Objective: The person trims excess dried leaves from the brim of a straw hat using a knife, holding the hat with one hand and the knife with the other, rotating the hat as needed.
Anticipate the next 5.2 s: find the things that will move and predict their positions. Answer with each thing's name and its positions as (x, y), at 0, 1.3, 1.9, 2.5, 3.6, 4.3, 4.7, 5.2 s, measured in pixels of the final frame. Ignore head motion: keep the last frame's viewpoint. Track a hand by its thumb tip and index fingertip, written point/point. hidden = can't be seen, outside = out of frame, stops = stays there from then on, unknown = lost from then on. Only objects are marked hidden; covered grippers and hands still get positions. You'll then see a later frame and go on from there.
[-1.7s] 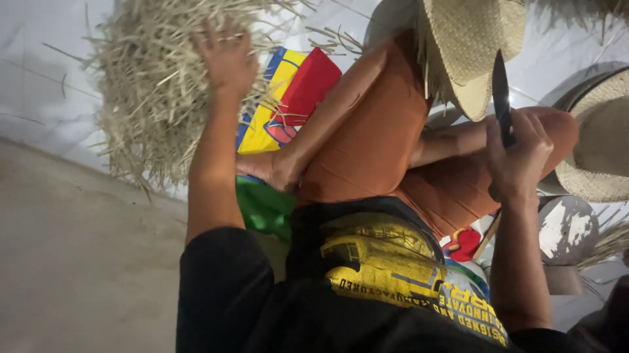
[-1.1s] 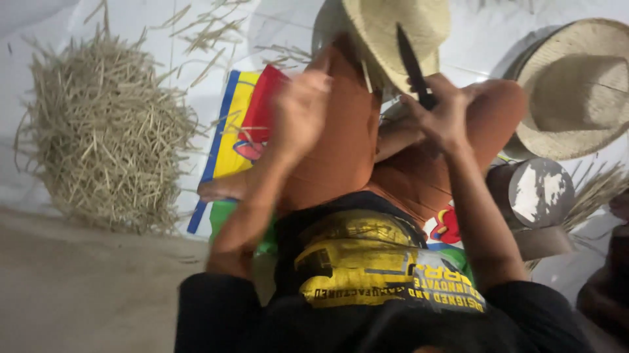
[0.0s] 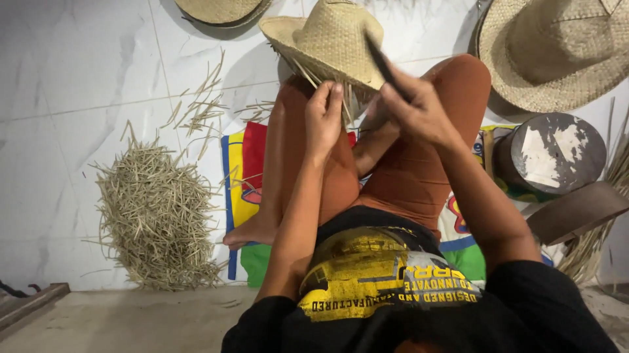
woven straw hat with untrimmed leaf ends: (329, 44) (335, 43) (341, 51) (326, 54) (333, 57) (323, 56) stops
dark-bladed knife: (391, 78) (356, 97) (353, 98) (356, 105) (355, 111) (347, 106) stops
left hand: (340, 89)/(346, 95) (334, 88)/(342, 81) (315, 107)/(319, 92) (329, 91)/(333, 88) (175, 159)/(141, 154) (326, 95)/(329, 89) (326, 95)/(329, 96) (201, 131)/(199, 113)
right hand: (382, 92)/(377, 51) (356, 98)/(344, 78) (354, 85)/(334, 81) (352, 98)/(338, 81) (349, 100)/(338, 84) (345, 98)/(331, 84) (341, 97)/(329, 84) (343, 103)/(330, 87)

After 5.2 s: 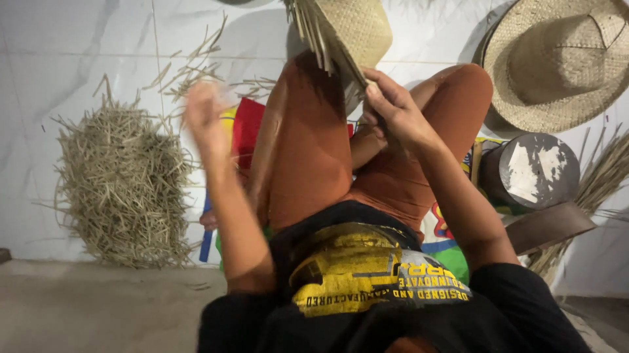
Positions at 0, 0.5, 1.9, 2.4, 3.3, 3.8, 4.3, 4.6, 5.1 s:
woven straw hat with untrimmed leaf ends: (348, 35) (331, 36) (333, 41) (321, 38) (322, 35) (337, 38) (324, 36) (317, 34) (323, 36)
dark-bladed knife: (368, 88) (362, 87) (357, 90) (360, 87) (352, 84) (360, 89) (358, 84) (358, 88) (357, 93)
left hand: (209, 100)/(205, 80) (336, 77)/(346, 82) (271, 107)/(255, 89) (341, 82)/(344, 73) (332, 80)/(341, 71) (230, 107)/(209, 98) (342, 82)/(344, 83) (335, 77)/(339, 75) (332, 77)/(334, 68)
right hand: (368, 88)/(354, 71) (362, 71)/(339, 64) (356, 77)/(339, 64) (361, 73)/(342, 60) (354, 88)/(344, 67) (364, 78)/(346, 64) (361, 71)/(342, 60) (359, 81)/(344, 67) (355, 84)/(343, 68)

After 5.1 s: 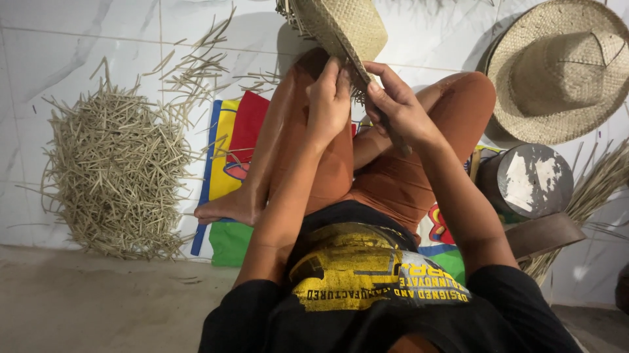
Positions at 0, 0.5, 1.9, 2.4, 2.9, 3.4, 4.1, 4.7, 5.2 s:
woven straw hat with untrimmed leaf ends: (342, 31) (329, 45) (342, 32) (349, 36) (341, 33) (339, 32) (345, 31) (337, 33) (338, 34)
dark-bladed knife: (371, 92) (340, 97) (371, 90) stops
left hand: (346, 74)/(349, 66) (313, 92)/(317, 93) (349, 77)/(360, 69) (249, 77)/(245, 66) (348, 81)/(353, 72) (344, 76)/(347, 67) (193, 74)/(213, 76) (345, 77)/(352, 76) (342, 73)/(347, 73)
right hand: (371, 83)/(359, 66) (350, 101)/(338, 83) (371, 83)/(359, 64) (375, 77)/(353, 63) (372, 78)/(354, 61) (366, 85)/(354, 65) (372, 88)/(362, 65) (373, 71)/(349, 64) (369, 81)/(354, 66)

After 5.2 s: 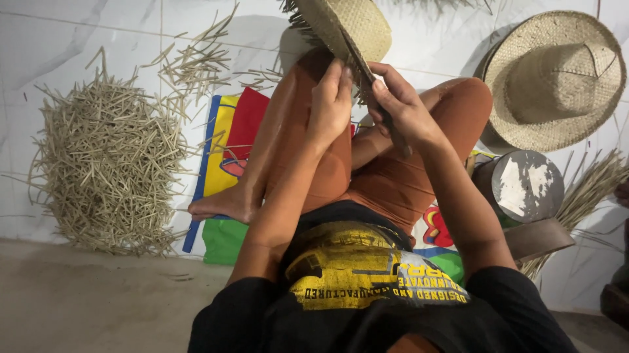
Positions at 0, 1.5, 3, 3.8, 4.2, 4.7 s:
woven straw hat with untrimmed leaf ends: (346, 34) (348, 32) (360, 36) (351, 38) (345, 41) (354, 36)
left hand: (348, 74)/(352, 73) (353, 74)/(350, 85) (297, 71)/(308, 68) (350, 80)/(355, 79) (318, 82)/(315, 77) (338, 76)/(348, 77)
right hand: (375, 82)/(361, 67) (385, 72)/(361, 62) (382, 75)/(357, 66) (374, 82)/(359, 69) (381, 86)/(373, 71) (380, 74)/(358, 62)

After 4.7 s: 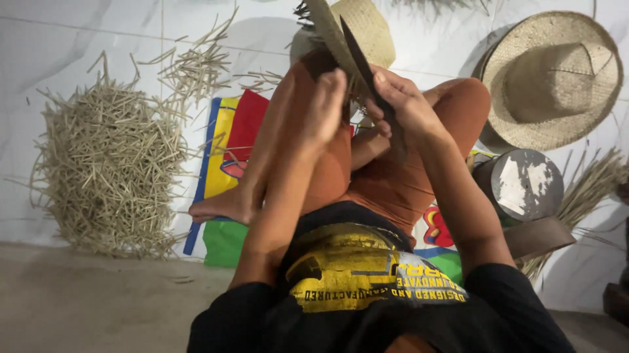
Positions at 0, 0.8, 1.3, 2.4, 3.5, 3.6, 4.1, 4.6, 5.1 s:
woven straw hat with untrimmed leaf ends: (352, 39) (349, 41) (346, 39) (345, 40) (352, 41) (348, 39) (340, 40) (337, 44) (343, 46)
dark-bladed knife: (372, 86) (371, 93) (370, 96) (371, 97) (367, 85) (370, 87) (371, 96) (368, 102) (368, 88)
left hand: (336, 79)/(346, 79) (351, 85)/(354, 77) (338, 81)/(338, 83) (356, 84)/(361, 83) (338, 78)/(350, 82) (371, 79)/(368, 89) (356, 79)/(359, 78) (332, 80)/(338, 84) (285, 76)/(283, 63)
right hand: (378, 76)/(356, 64) (373, 84)/(358, 71) (368, 92)/(360, 72) (378, 86)/(361, 71) (373, 76)/(350, 67) (379, 73)/(360, 62) (377, 86)/(361, 69) (369, 101)/(358, 82) (375, 72)/(353, 74)

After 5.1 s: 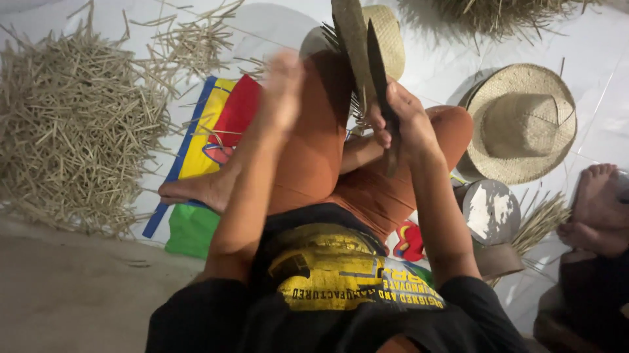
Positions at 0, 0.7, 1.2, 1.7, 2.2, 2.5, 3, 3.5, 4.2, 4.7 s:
woven straw hat with untrimmed leaf ends: (368, 51) (356, 45) (361, 47) (362, 47) (360, 44) (360, 45) (361, 44) (365, 46) (379, 61) (373, 53)
dark-bladed knife: (382, 96) (382, 102) (380, 105) (386, 107) (386, 96) (381, 104) (378, 105) (374, 108) (386, 117) (386, 112)
left hand: (294, 68)/(292, 55) (367, 80)/(362, 88) (367, 85)/(365, 89) (307, 45)/(312, 60) (370, 82)/(366, 86) (367, 86)/(366, 82) (367, 83)/(365, 80) (350, 85)/(349, 99) (298, 72)/(284, 53) (377, 97)/(377, 100)
right hand: (394, 83)/(369, 81) (393, 94)/(377, 77) (386, 99)/(374, 78) (392, 105)/(382, 88) (399, 85)/(380, 70) (391, 96)/(378, 78) (386, 97)/(376, 79) (373, 107)/(367, 86) (397, 108)/(375, 97) (400, 102)/(384, 86)

